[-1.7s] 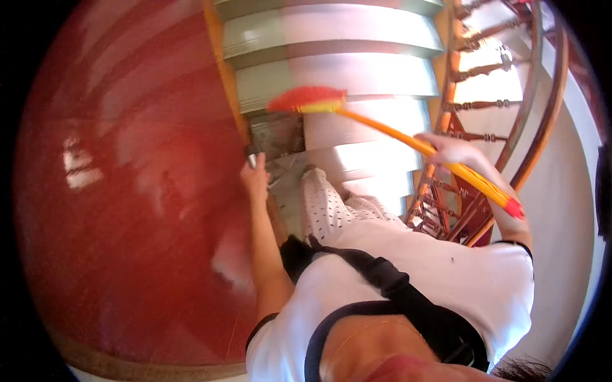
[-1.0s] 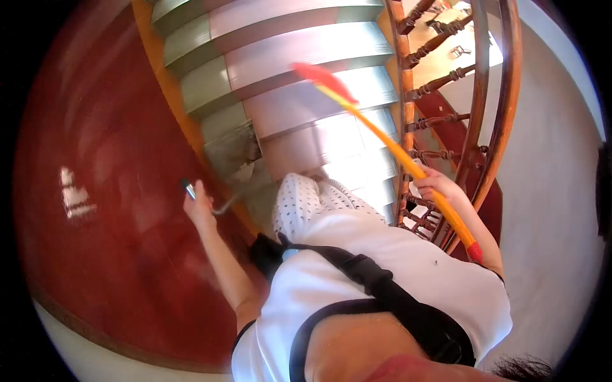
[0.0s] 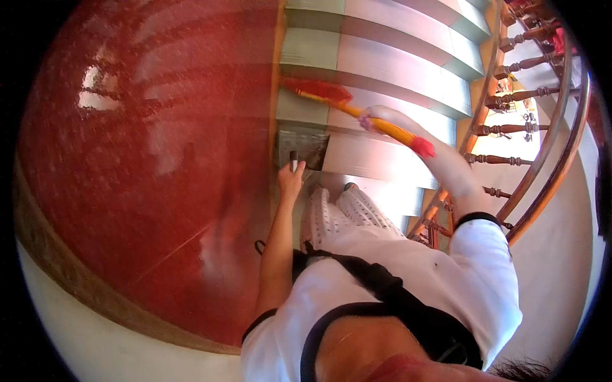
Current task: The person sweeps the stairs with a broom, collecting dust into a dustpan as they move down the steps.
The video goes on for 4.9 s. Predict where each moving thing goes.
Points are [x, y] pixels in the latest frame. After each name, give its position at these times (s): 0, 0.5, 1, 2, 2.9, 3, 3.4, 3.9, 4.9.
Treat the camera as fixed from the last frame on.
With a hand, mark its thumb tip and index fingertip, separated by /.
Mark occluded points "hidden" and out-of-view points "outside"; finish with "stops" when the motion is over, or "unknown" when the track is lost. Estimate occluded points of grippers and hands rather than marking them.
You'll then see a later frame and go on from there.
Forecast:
red broom with orange handle: [356, 113] [398, 163] [390, 165] [435, 171] [364, 132] [359, 134] [398, 153] [393, 165] [403, 179]
long-handled metal dustpan: [301, 153] [302, 143] [320, 160] [350, 157] [326, 146] [323, 145] [322, 146] [329, 151] [331, 161]
left hand: [304, 163]/[300, 173] [298, 160]/[296, 168] [290, 171]/[287, 176] [316, 157]/[312, 164] [321, 150]/[317, 155] [319, 147]/[315, 152] [320, 148]/[316, 154] [326, 154]/[322, 161] [320, 172]/[314, 177]
right hand: [360, 123]/[360, 123] [432, 203]/[425, 187] [393, 181]/[394, 178] [433, 166]/[433, 167] [361, 129]/[364, 133] [356, 140]/[357, 140] [406, 172]/[407, 164] [398, 181]/[398, 180] [404, 195]/[404, 193]

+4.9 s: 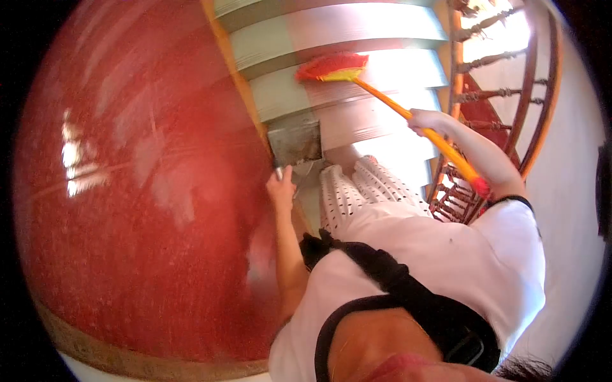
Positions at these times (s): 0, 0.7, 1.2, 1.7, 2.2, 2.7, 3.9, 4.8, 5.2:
red broom with orange handle: [397, 109] [409, 147] [434, 178] [385, 133] [325, 147] [305, 150] [347, 205] [398, 215] [404, 204]
long-handled metal dustpan: [295, 145] [308, 154] [313, 161] [285, 172] [270, 173] [265, 168] [283, 177] [290, 185] [298, 199]
left hand: [289, 167]/[288, 177] [264, 190]/[264, 195] [261, 194]/[261, 203] [256, 197]/[258, 202] [268, 185]/[269, 193] [257, 170]/[258, 178] [270, 177]/[270, 184] [252, 207]/[252, 213] [266, 223]/[266, 226]
right hand: [410, 127]/[409, 125] [411, 169]/[413, 166] [438, 217]/[438, 212] [379, 128]/[380, 128] [332, 148]/[337, 149] [313, 163]/[317, 166] [367, 232]/[367, 225] [397, 242]/[399, 238] [401, 213]/[404, 215]

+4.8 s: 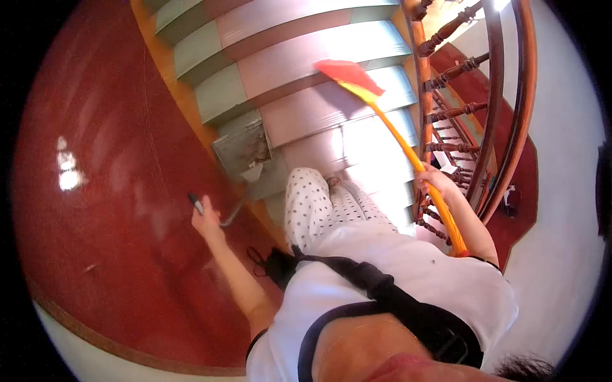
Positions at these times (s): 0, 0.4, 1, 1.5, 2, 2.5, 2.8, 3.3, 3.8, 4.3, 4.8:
red broom with orange handle: [402, 141] [403, 129] [421, 86] [434, 120] [312, 149] [275, 144] [327, 182] [336, 179] [253, 147] [298, 132] [308, 142]
long-handled metal dustpan: [244, 153] [264, 171] [280, 162] [266, 172] [263, 182] [247, 189] [244, 194] [255, 194] [255, 195] [252, 193] [255, 189]
left hand: [204, 197]/[208, 206] [233, 216]/[236, 221] [261, 200]/[263, 207] [252, 204]/[255, 211] [250, 200]/[253, 209] [243, 198]/[247, 207] [244, 201]/[246, 208] [253, 202]/[256, 209] [259, 208]/[261, 213] stops
right hand: [417, 177]/[417, 171] [404, 143]/[409, 143] [418, 79]/[422, 81] [441, 130]/[443, 130] [300, 148]/[304, 147] [278, 151]/[281, 150] [354, 191]/[351, 186] [357, 192]/[356, 188] [240, 150]/[245, 148] [304, 142]/[310, 142] [323, 156]/[330, 155]

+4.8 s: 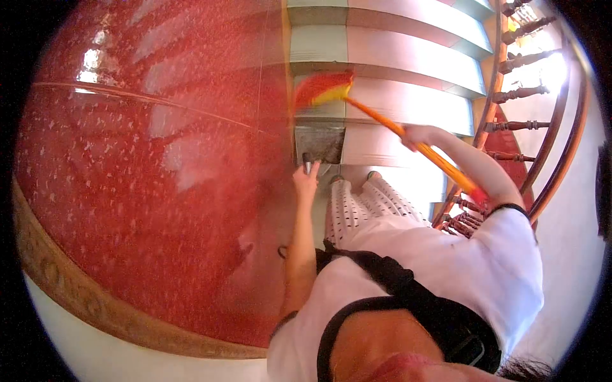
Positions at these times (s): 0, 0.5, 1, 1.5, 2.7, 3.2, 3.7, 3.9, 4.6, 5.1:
red broom with orange handle: [392, 126] [406, 139] [413, 145] [395, 188] [373, 136] [339, 133] [361, 103] [373, 130] [380, 157] [309, 127]
long-handled metal dustpan: [318, 146] [320, 150] [324, 142] [327, 161] [305, 182] [299, 180] [307, 182] [307, 179] [311, 183] [299, 191]
left hand: [317, 165]/[313, 170] [317, 165]/[314, 173] [310, 160]/[309, 166] [302, 176]/[299, 182] [305, 196]/[303, 201] [301, 199]/[298, 204] [307, 202]/[304, 204] [305, 197]/[303, 201] [300, 198]/[299, 201] [294, 211]/[293, 214]
right hand: [401, 144]/[407, 147] [423, 161]/[423, 156] [423, 168]/[422, 165] [407, 217]/[406, 212] [392, 178]/[399, 164] [342, 159]/[348, 150] [382, 117]/[377, 106] [389, 152]/[389, 148] [376, 177]/[380, 170] [302, 139]/[304, 138]

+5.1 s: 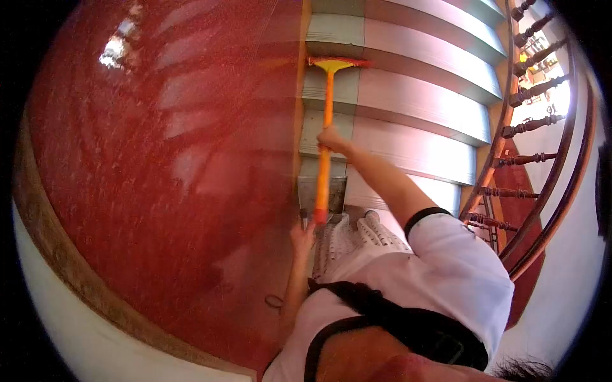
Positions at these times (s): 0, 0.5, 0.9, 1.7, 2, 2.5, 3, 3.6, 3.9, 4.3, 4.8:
red broom with orange handle: [328, 124] [345, 136] [383, 150] [416, 196] [446, 217] [438, 210] [374, 200] [428, 198] [361, 180] [356, 196] [363, 228]
long-handled metal dustpan: [318, 196] [319, 195] [328, 187] [350, 195] [356, 199] [359, 198] [349, 193] [325, 187] [314, 186] [309, 184] [314, 192]
left hand: [313, 220]/[311, 225] [318, 219]/[315, 223] [318, 208]/[315, 211] [313, 208]/[310, 213] [321, 204]/[317, 210] [318, 211]/[314, 217] [310, 201]/[307, 208] [309, 201]/[305, 208] [303, 201]/[301, 206] [296, 192]/[293, 198] [297, 193]/[294, 200]
right hand: [321, 138]/[323, 137] [363, 157]/[366, 152] [389, 173]/[390, 167] [419, 227]/[420, 220] [445, 263]/[447, 253] [431, 222]/[435, 219] [380, 223]/[378, 216] [424, 223]/[427, 217] [368, 207]/[370, 200] [372, 221]/[372, 208] [386, 263]/[384, 251]

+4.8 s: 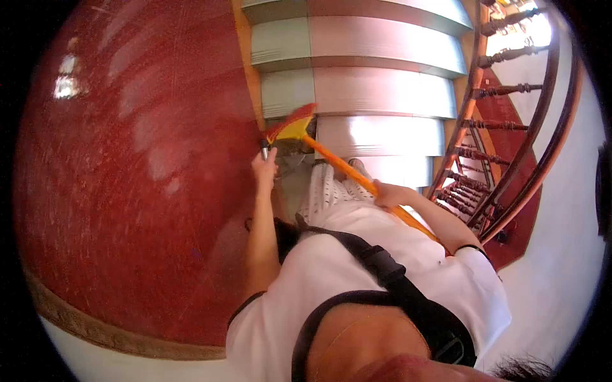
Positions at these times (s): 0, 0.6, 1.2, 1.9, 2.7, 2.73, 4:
red broom with orange handle: [349, 169] [350, 178] [346, 143] [361, 146] [318, 123] [316, 124] [383, 138]
long-handled metal dustpan: [292, 143] [294, 146] [291, 137] [285, 140] [275, 148] [276, 149] [292, 135]
right hand: [378, 201]/[374, 189] [379, 210]/[376, 198] [363, 171]/[361, 162] [396, 181]/[397, 165] [320, 131]/[323, 133] [321, 137]/[323, 137] [388, 158]/[391, 154]

